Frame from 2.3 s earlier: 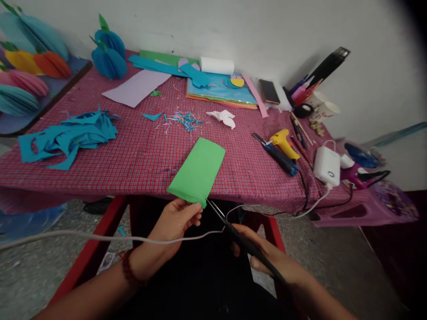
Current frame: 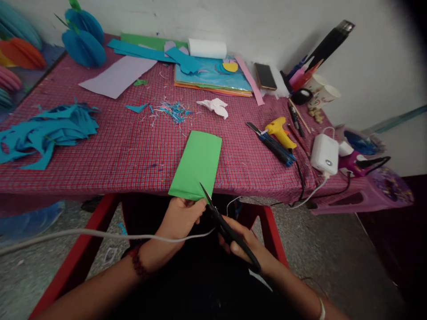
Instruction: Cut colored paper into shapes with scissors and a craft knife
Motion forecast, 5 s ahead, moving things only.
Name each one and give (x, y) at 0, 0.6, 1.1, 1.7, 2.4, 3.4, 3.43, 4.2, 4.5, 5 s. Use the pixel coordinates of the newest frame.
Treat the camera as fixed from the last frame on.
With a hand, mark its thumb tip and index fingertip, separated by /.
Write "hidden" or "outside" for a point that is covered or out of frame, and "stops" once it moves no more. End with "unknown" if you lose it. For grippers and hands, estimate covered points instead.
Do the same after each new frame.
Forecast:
green paper sheet: (197, 165) (197, 166) (198, 165) (202, 168) (205, 171) stops
left hand: (208, 200)/(203, 206) (199, 197)/(199, 206) (195, 194)/(198, 204) (195, 194)/(197, 205) (197, 198)/(200, 209) (195, 197)/(197, 207) (195, 197)/(197, 207) (195, 196)/(197, 205) (195, 197)/(197, 205) (205, 206)/(203, 211)
right hand: (232, 248)/(213, 219) (230, 248)/(212, 219) (228, 245)/(211, 220) (226, 247)/(212, 222) (225, 247)/(210, 220) (223, 249)/(211, 221) (223, 249)/(211, 221) stops

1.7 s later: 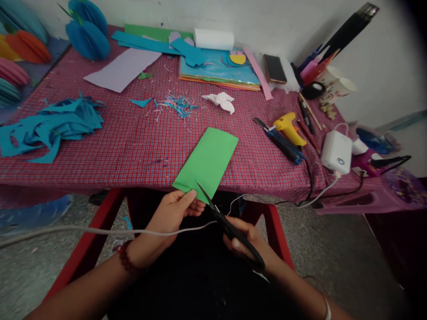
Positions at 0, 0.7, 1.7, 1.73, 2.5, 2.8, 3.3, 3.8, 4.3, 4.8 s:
green paper sheet: (207, 164) (210, 167) (214, 169) (214, 169) (212, 168) (212, 168) (213, 167) (212, 167) (213, 168) (218, 172)
left hand: (200, 191)/(201, 202) (202, 195)/(205, 206) (199, 194)/(201, 204) (199, 194)/(201, 204) (199, 193)/(201, 201) (200, 193)/(201, 201) (209, 203)/(207, 208) (209, 203)/(207, 208) (205, 201)/(206, 209) (205, 204)/(205, 211)

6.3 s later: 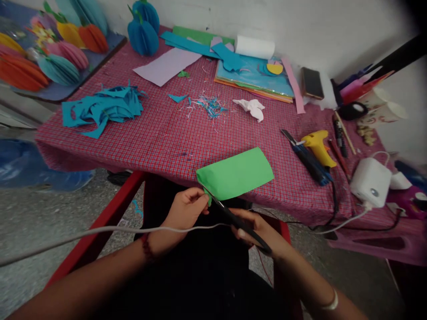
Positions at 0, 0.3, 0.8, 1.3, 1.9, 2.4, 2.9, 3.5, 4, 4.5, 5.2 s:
green paper sheet: (236, 173) (236, 172) (243, 178) stops
black-handled scissors: (235, 219) (234, 219) (233, 218) (231, 218) (232, 218) (229, 221) (231, 226) (233, 229) (233, 227) (232, 226) (233, 222)
left hand: (210, 197)/(210, 203) (212, 198)/(209, 203) (212, 199)/(210, 208) (211, 197)/(209, 205) (211, 199)/(209, 205) (214, 196)/(212, 205) (213, 195)/(209, 200) (215, 196)/(210, 198) (216, 198)/(211, 199) (216, 199)/(212, 200) (219, 201)/(212, 202)
right hand: (236, 235)/(223, 213) (236, 236)/(223, 212) (242, 236)/(221, 214) (238, 236)/(220, 213) (238, 235)/(219, 214) (235, 238)/(219, 213) (235, 247)/(220, 219) (234, 246)/(220, 217) (236, 242)/(221, 216) (234, 243)/(221, 215) (238, 238)/(221, 214)

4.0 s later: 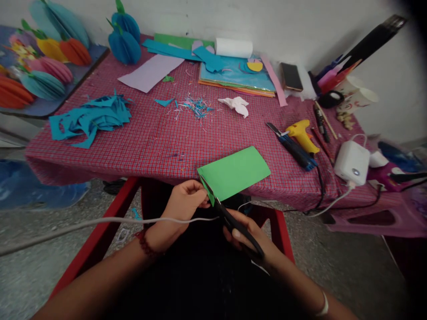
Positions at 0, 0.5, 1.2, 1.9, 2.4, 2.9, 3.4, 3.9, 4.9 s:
black-handled scissors: (228, 219) (228, 219) (228, 214) (229, 215) (229, 214) (228, 215) (225, 215) (225, 205) (245, 165)
small green paper cutout: hidden hidden hidden hidden hidden hidden hidden (203, 190) (206, 127)
left hand: (209, 193)/(205, 194) (209, 194)/(206, 195) (213, 196)/(206, 198) (207, 192)/(207, 202) (205, 193)/(206, 203) (205, 191)/(204, 201) (204, 190)/(205, 199) (204, 188)/(202, 194) (213, 117)/(211, 116)
right hand: (232, 232)/(217, 211) (230, 233)/(217, 210) (233, 228)/(217, 208) (230, 231)/(218, 209) (230, 229)/(218, 210) (227, 230)/(217, 209) (224, 229)/(215, 210) (226, 218)/(217, 202) (223, 130)/(219, 119)

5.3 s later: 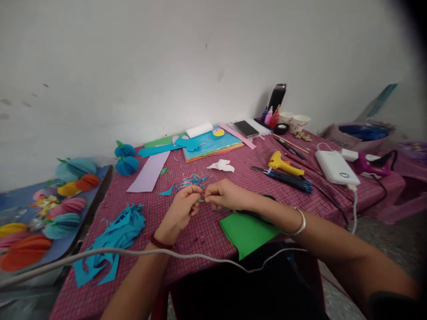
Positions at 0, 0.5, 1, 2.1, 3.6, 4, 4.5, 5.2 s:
small green paper cutout: (202, 201) (201, 189) (202, 187) (203, 191) (205, 185) (215, 169) (206, 182) (204, 186)
left hand: (203, 196)/(201, 193) (197, 185)/(199, 189) (201, 187)/(199, 188) (200, 186)/(200, 182) (194, 183)/(197, 181) (203, 188)/(201, 193) (208, 190)/(205, 185) (208, 190)/(204, 191)
right hand: (207, 200)/(209, 205) (207, 191)/(206, 194) (207, 189)/(205, 191) (205, 192)/(208, 194) (207, 191)/(212, 192) (218, 176)/(220, 178) (209, 186)/(212, 188) (208, 188)/(209, 188)

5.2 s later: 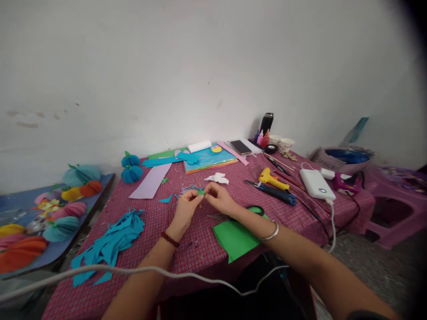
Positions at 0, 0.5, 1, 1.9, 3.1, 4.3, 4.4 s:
small green paper cutout: (201, 193) (200, 193) (199, 192) (205, 194) hidden (208, 200) (208, 199)
right hand: (204, 195)/(205, 196) (205, 196)/(202, 195) (205, 196)/(201, 195) (204, 194)/(205, 196) (227, 217)/(226, 218) (213, 201)/(211, 201) (211, 201)/(210, 199)

